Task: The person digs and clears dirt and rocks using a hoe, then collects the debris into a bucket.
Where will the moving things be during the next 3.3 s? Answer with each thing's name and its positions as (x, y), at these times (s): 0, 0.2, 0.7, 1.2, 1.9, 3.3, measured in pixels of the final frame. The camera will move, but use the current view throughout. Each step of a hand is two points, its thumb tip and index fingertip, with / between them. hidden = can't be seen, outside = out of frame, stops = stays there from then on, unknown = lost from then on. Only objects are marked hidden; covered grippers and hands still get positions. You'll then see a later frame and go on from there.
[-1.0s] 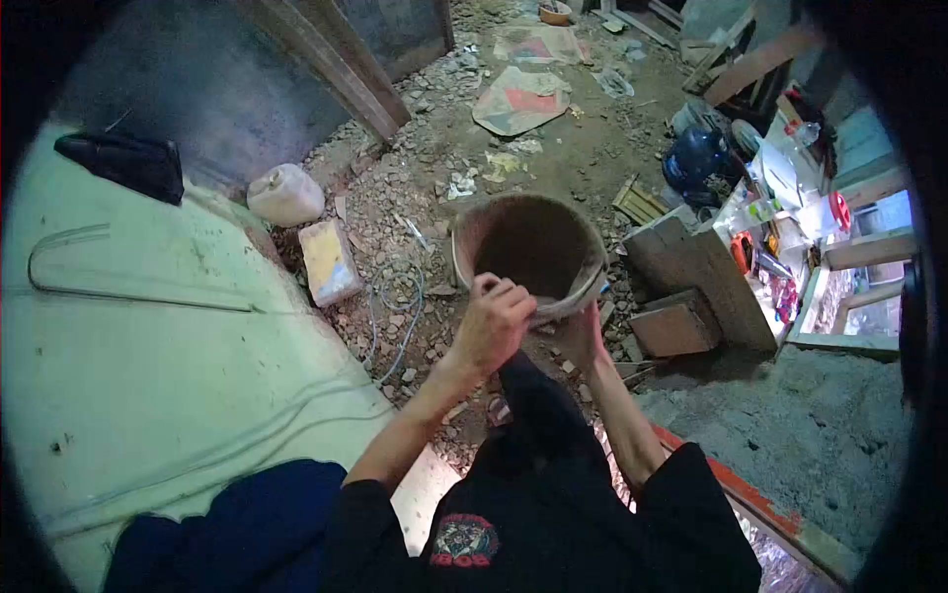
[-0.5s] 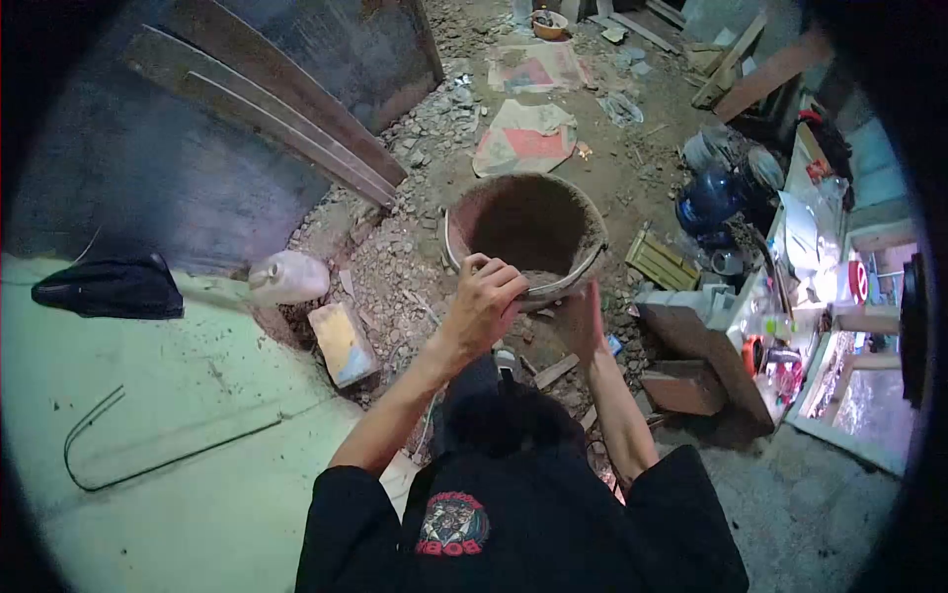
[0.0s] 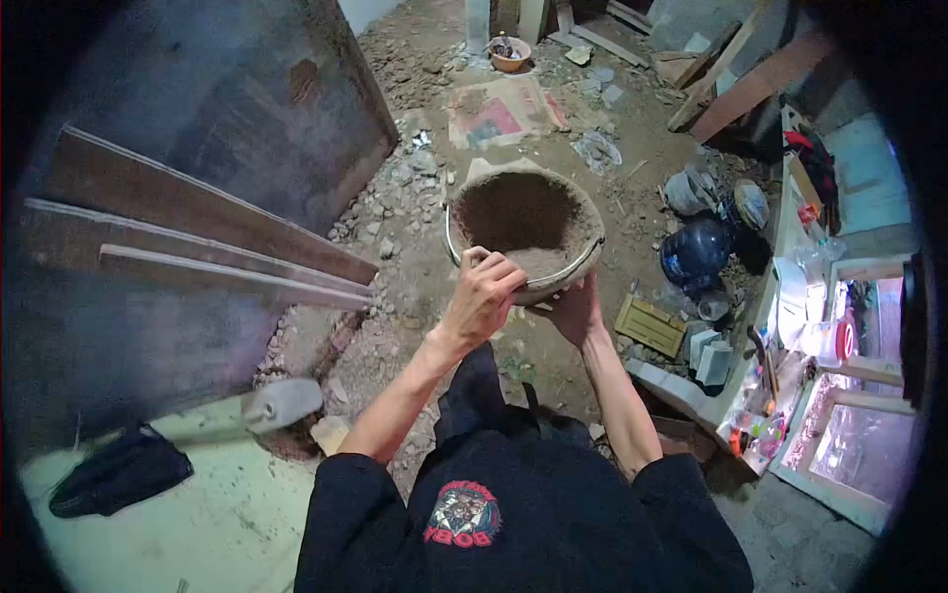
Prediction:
dirty gray bucket: (524, 231) (506, 152) (475, 25) outside outside outside
left hand: (514, 297)/(522, 285) (495, 185)/(501, 177) (476, 43)/(482, 39) outside outside outside
right hand: (596, 263)/(556, 257) (579, 170)/(539, 186) (506, 25)/(501, 40) outside outside outside

